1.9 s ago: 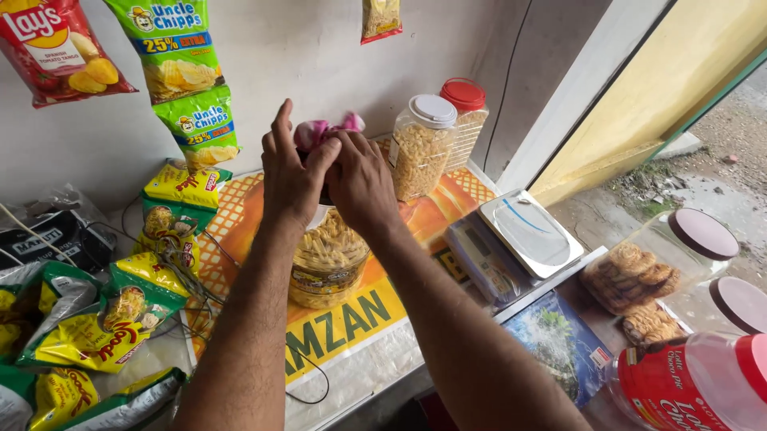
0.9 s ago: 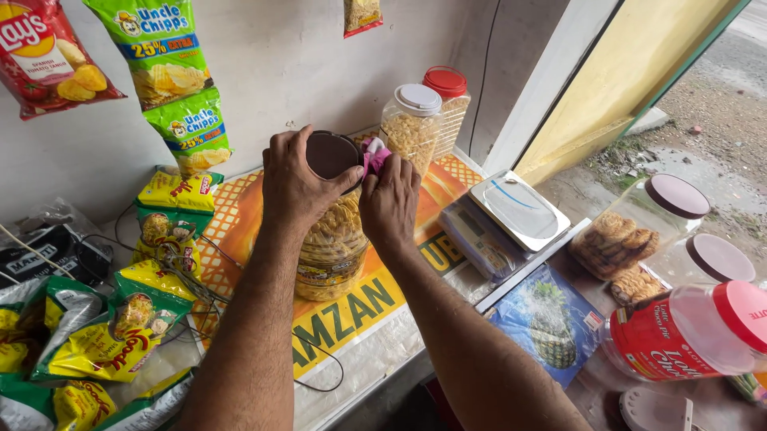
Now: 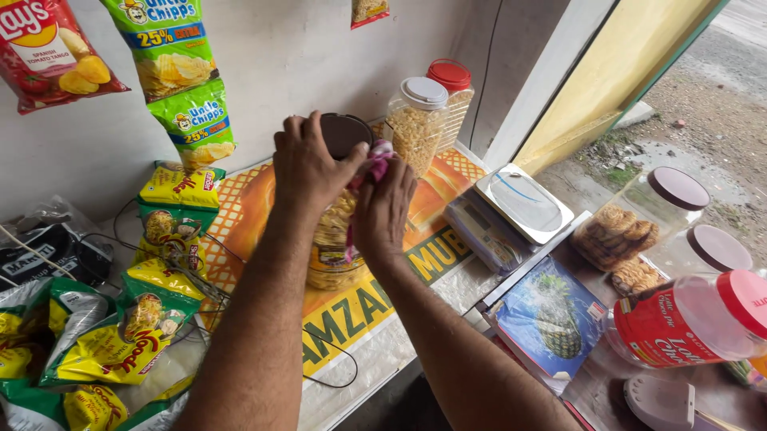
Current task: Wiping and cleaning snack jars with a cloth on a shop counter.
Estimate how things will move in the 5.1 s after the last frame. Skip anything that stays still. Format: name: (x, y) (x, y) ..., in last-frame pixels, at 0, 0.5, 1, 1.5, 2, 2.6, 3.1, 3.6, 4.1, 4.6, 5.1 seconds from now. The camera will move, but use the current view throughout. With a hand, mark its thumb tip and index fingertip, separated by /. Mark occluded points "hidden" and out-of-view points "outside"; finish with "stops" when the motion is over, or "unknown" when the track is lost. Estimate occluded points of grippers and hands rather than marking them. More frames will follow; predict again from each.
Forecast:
pink and white cloth: (375, 165) (390, 152) (362, 132) (370, 132) (360, 127) (358, 122) (363, 177) (356, 128) (363, 165) (363, 180) (324, 103)
large round snack jar with black lid: (334, 215) (347, 204) (336, 205) (337, 195) (331, 198) (330, 193) (313, 183) (312, 177) (306, 179) (309, 179) (311, 184)
left hand: (365, 150)/(313, 113) (373, 168)/(345, 106) (362, 159)/(322, 108) (368, 120)/(300, 98) (357, 158)/(317, 108) (352, 157)/(340, 105) (338, 123)/(312, 95) (342, 118)/(311, 95) (335, 118)/(309, 94) (334, 107)/(305, 93) (307, 82)/(270, 82)
right hand: (369, 179)/(380, 168) (376, 178)/(394, 151) (362, 143)/(368, 135) (367, 145)/(372, 132) (361, 140)/(364, 129) (359, 136)/(362, 117) (361, 188)/(360, 187) (360, 144)/(358, 128) (361, 170)/(354, 162) (362, 177)/(363, 182) (295, 134)/(312, 103)

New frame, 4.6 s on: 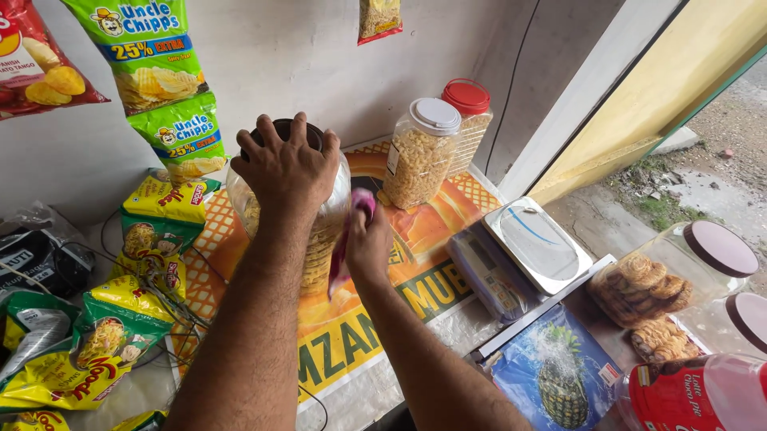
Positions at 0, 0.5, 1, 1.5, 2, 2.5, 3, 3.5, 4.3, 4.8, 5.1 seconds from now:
pink and white cloth: (357, 213) (312, 134) (318, 142) (313, 144) (319, 145) (354, 169) (386, 191) (548, 334) outside outside hidden
large round snack jar with black lid: (296, 211) (293, 221) (288, 223) (281, 220) (284, 222) (308, 238) (330, 274) (440, 391) outside outside outside
left hand: (326, 137)/(298, 119) (295, 109)/(260, 104) (309, 141)/(244, 106) (271, 144)/(221, 139) (273, 147)/(230, 143) (300, 171)/(248, 158) (314, 192)/(259, 183) (442, 293)/(388, 251) outside outside outside
right hand: (357, 211)/(359, 215) (277, 167)/(299, 133) (282, 165)/(315, 130) (273, 161)/(322, 126) (277, 162)/(331, 129) (313, 194)/(363, 153) (339, 223)/(392, 176) (487, 363)/(562, 308) outside outside unknown

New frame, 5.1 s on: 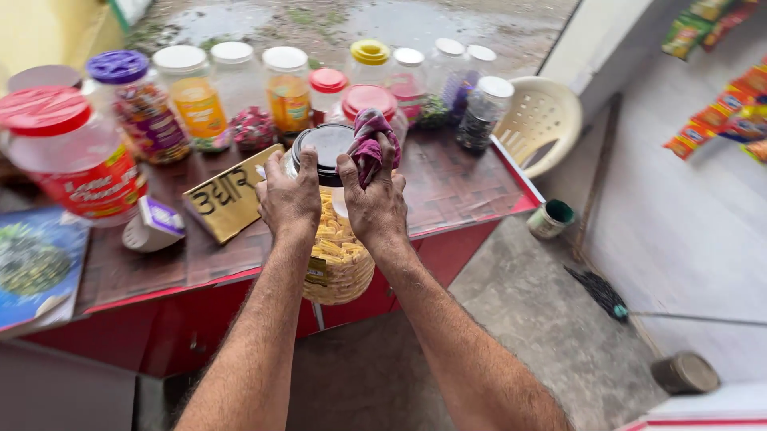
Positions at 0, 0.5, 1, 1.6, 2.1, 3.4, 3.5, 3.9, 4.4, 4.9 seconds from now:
pink and white cloth: (372, 144) (458, 117) (495, 83) (507, 77) (501, 70) (507, 71) (506, 71) (511, 71) stops
large round snack jar with black lid: (333, 227) (403, 199) (436, 167) (445, 161) (451, 160) (451, 158) stops
left hand: (311, 147)/(273, 154) (401, 119)/(366, 121) (441, 96)/(397, 101) (455, 96)/(416, 94) (472, 101)/(455, 73) (474, 102)/(453, 76) (474, 101)/(453, 75) stops
right hand: (338, 158)/(384, 128) (428, 129)/(466, 110) (473, 101)/(501, 79) (488, 96)/(503, 72) (488, 94)/(493, 76) (488, 96)/(496, 79) (486, 98)/(494, 81) (490, 96)/(500, 79) stops

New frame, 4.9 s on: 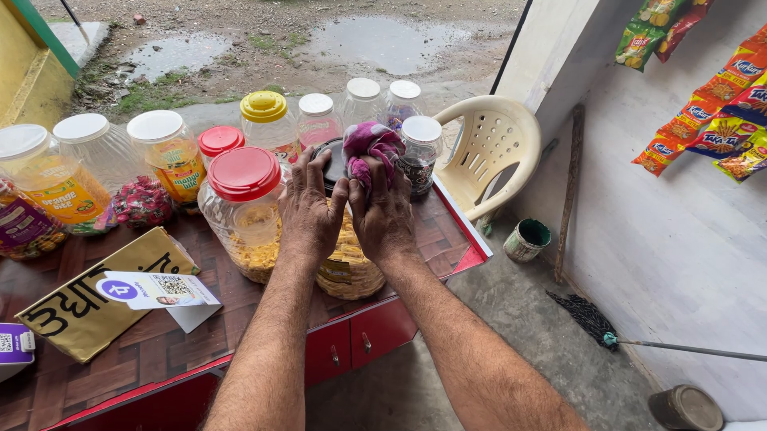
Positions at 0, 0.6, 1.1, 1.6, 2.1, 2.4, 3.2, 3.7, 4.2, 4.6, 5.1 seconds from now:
pink and white cloth: (373, 150) (371, 151) (370, 151) (369, 151) (368, 156) (370, 161) (148, 296) outside outside outside outside
large round snack jar with black lid: (349, 231) (347, 232) (344, 233) (343, 233) (340, 232) (338, 233) (305, 256) (305, 256) (305, 256) (305, 256) hidden
left hand: (344, 181)/(322, 151) (343, 183)/(321, 155) (340, 182)/(320, 154) (339, 182)/(319, 153) (338, 180)/(313, 149) (338, 189)/(307, 152) (129, 254)/(135, 232) outside outside outside outside
right hand: (351, 182)/(361, 159) (351, 183)/(361, 161) (348, 184)/(360, 159) (346, 186)/(361, 158) (346, 191)/(363, 159) (345, 194)/(359, 163) (107, 270)/(122, 247) outside outside outside outside

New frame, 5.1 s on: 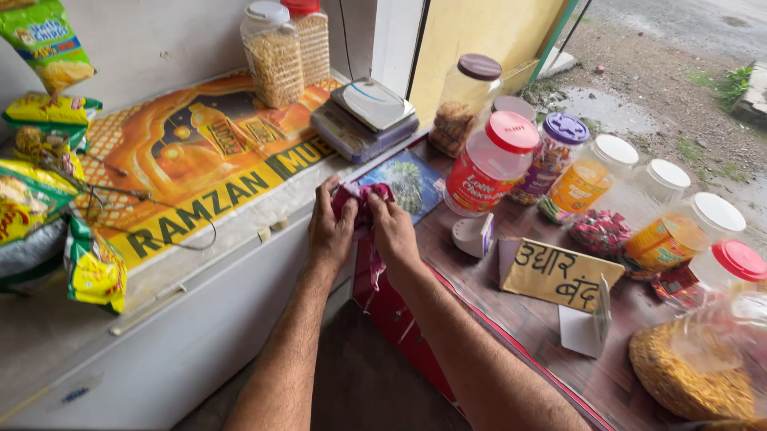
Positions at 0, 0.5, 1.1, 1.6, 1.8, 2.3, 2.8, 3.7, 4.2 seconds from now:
pink and white cloth: (363, 210) (302, 170) (283, 129) (309, 92) (311, 80) (296, 46) (294, 25) (289, 17) (271, 19)
left hand: (352, 199)/(335, 176) (289, 145)/(283, 149) (276, 134)/(267, 114) (295, 89)/(294, 78) (303, 80)/(291, 67) (289, 50)/(282, 33) (275, 22)/outside (295, 38)/(266, 3) (278, 32)/(244, 4)
right hand: (376, 195)/(363, 203) (300, 161)/(297, 159) (283, 121)/(282, 110) (313, 89)/(305, 78) (312, 79)/(309, 66) (297, 47)/(292, 36) (301, 29)/(307, 10) (285, 22)/(292, 14) (269, 24)/(273, 15)

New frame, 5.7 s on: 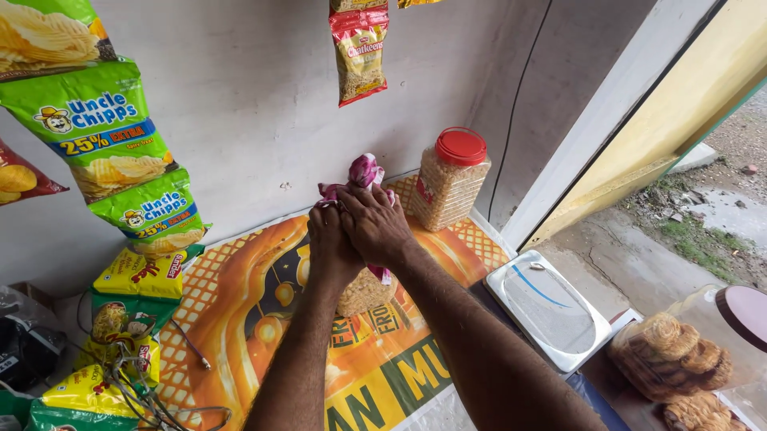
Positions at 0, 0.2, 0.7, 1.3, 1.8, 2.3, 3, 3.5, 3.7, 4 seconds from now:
pink and white cloth: (362, 186) (369, 184) (390, 193) (359, 200) (366, 180) (376, 197) (397, 213) (378, 201) (383, 199) (390, 214)
square snack jar with white lid: (361, 257) (362, 259) (366, 258) (369, 262) (364, 257) (365, 260) (356, 254) (358, 256) (357, 254) (347, 247)
left hand: (370, 233)/(341, 208) (379, 243)/(343, 201) (386, 255)/(341, 199) (376, 237)/(359, 204) (384, 247)/(349, 200) (394, 256)/(350, 196) (376, 236)/(330, 190) (378, 235)/(335, 189) (378, 229)/(332, 189) (369, 224)/(319, 189)
right hand: (343, 215)/(341, 190) (342, 208)/(344, 184) (361, 201)/(376, 185) (355, 242)/(352, 213) (344, 206)/(345, 185) (379, 195)/(379, 188) (400, 222)/(399, 217) (382, 185)/(377, 176) (382, 197)/(380, 203) (377, 225)/(386, 210)

